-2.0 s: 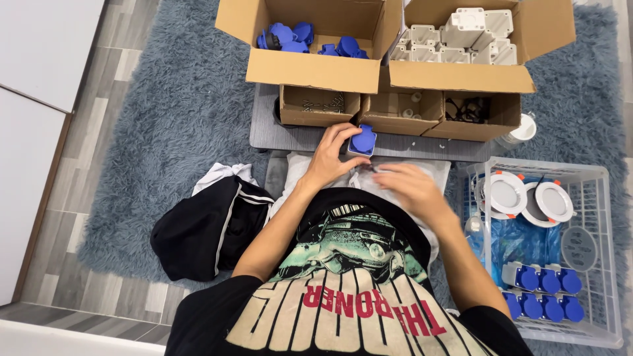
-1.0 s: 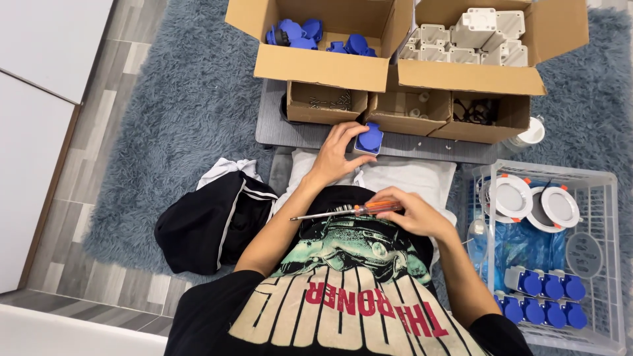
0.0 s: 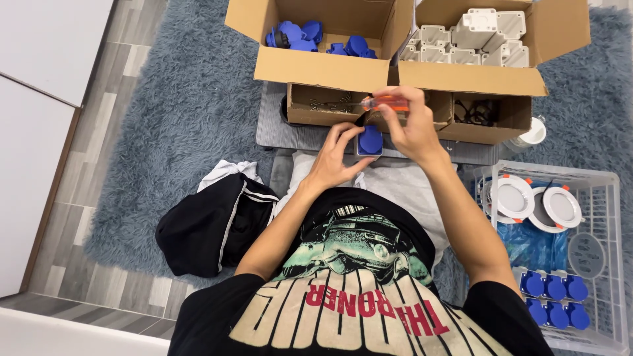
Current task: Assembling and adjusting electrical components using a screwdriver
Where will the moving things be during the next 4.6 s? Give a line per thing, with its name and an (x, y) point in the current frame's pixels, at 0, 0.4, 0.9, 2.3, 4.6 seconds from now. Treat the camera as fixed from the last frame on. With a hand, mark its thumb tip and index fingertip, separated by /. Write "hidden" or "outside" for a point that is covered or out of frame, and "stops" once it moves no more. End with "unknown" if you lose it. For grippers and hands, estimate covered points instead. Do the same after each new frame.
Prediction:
orange-handled screwdriver: (366, 104) (369, 105) (388, 100) (437, 94) (421, 88)
small metal screw: hidden hidden hidden (335, 98) (383, 123)
left hand: (372, 159)/(364, 129) (357, 141)/(348, 114) (334, 107)/(333, 92) (329, 105)/(329, 95) (384, 154)/(372, 125)
right hand: (379, 104)/(391, 92) (380, 104)/(391, 85) (408, 91)/(424, 71) (493, 88)/(513, 74) (428, 70)/(431, 67)

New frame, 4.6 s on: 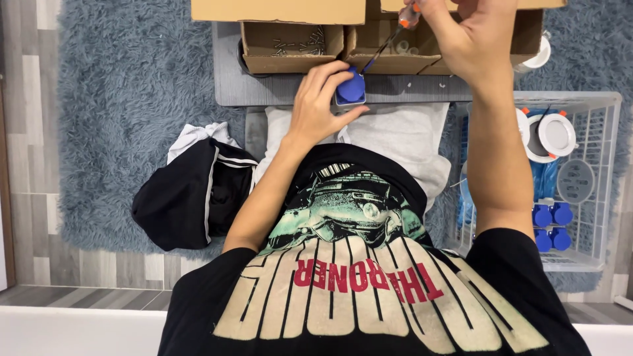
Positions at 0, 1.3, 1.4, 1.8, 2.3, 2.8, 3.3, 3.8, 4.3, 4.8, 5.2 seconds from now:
orange-handled screwdriver: (405, 22) (382, 31) (384, 32) (380, 40) (383, 34) (379, 36) (378, 47) (375, 45) (373, 47) (380, 46) (380, 45)
left hand: (366, 107)/(350, 74) (361, 112)/(348, 87) (361, 112)/(349, 88) (360, 113)/(348, 87) stops
right hand: outside (364, 12)/outside (359, 6)/outside (391, 39)/outside (368, 12)/outside (371, 24)/outside (395, 49)/outside (355, 20)/outside (376, 49)/outside (385, 44)/outside (385, 49)/outside

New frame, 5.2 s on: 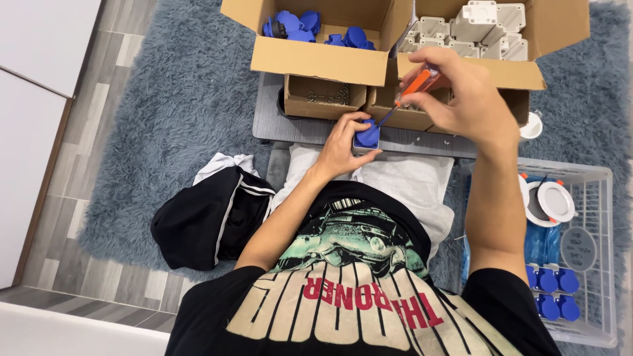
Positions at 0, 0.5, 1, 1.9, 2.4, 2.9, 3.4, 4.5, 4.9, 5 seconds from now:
orange-handled screwdriver: (403, 98) (401, 95) (411, 84) (378, 97) (417, 100) (427, 109) (432, 114) (423, 93) (419, 84) (414, 84)
small metal screw: hidden hidden hidden hidden (333, 88) (341, 98) (346, 105) (370, 114) (381, 118) (378, 120)
left hand: (378, 153)/(368, 128) (379, 152)/(368, 127) (374, 155)/(364, 130) (383, 152)/(358, 121) (335, 101)/(329, 77) (341, 105)/(340, 93) (343, 112)/(344, 102) (374, 148)/(373, 118) stops
right hand: (406, 101)/(415, 58) (399, 84)/(424, 52) (428, 79)/(460, 55) (392, 97)/(411, 83) (461, 103)/(483, 93) (470, 110)/(490, 102) (474, 116)/(496, 105) unknown

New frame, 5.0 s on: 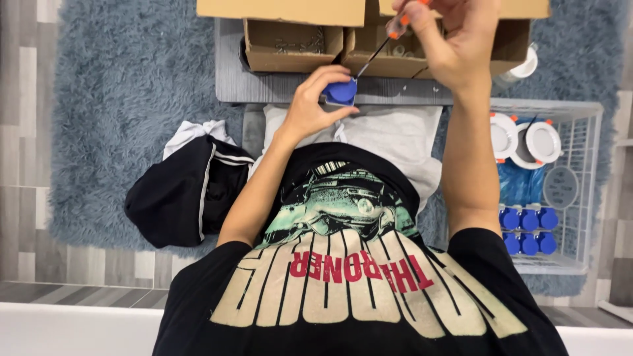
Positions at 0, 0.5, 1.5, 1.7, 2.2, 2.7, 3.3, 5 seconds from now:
orange-handled screwdriver: (394, 32) (371, 31) (372, 41) (370, 47) (373, 44) (372, 45) (371, 51) hidden
right hand: (411, 8)/outside (363, 5)/outside (358, 29)/outside (393, 44)/outside (352, 19)/outside (371, 47)/outside (394, 57)/outside outside

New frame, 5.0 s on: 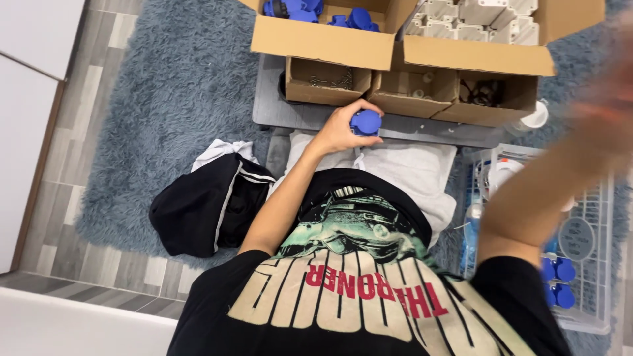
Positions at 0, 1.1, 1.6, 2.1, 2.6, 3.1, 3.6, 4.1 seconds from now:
orange-handled screwdriver: hidden hidden hidden hidden (442, 86) (384, 84) (399, 75) (435, 72)
left hand: (380, 145)/(378, 115) (387, 147)/(385, 115) (389, 147)/(387, 115) (387, 141)/(380, 112) (384, 139)/(367, 108) (372, 140)/(368, 105) (380, 134)/(365, 98) (365, 104)/(347, 76)

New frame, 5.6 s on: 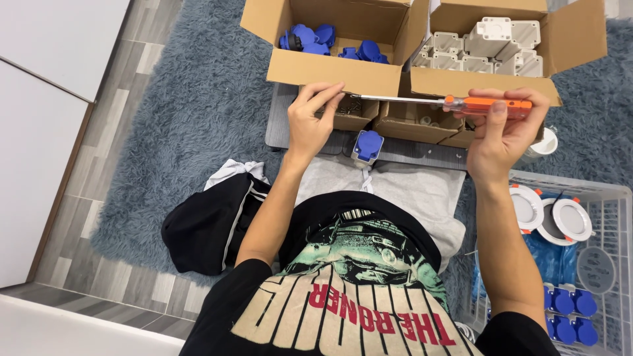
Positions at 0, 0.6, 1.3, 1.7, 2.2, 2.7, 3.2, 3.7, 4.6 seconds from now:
orange-handled screwdriver: (447, 103) (446, 104) (443, 110) (462, 108) (439, 98) (411, 95) (406, 97) (400, 104) (404, 105)
small metal screw: (350, 95) (348, 101) (339, 107) (369, 132) (386, 129) (383, 133) hidden hidden hidden
left hand: (341, 97)/(344, 86) (347, 110)/(351, 97) (344, 113)/(350, 104) (359, 137)/(362, 112) (378, 161)/(377, 128) (378, 159)/(377, 135) (378, 166)/(374, 142) (380, 170)/(368, 144) (380, 170)/(369, 142)
right hand: (500, 102)/(514, 95) (504, 103)/(516, 95) (487, 113)/(513, 97) (508, 94)/(558, 65) (468, 79)/(498, 58) (427, 87)/(432, 46) (388, 81)/(418, 38) (397, 97)/(400, 52) (395, 80)/(407, 62)

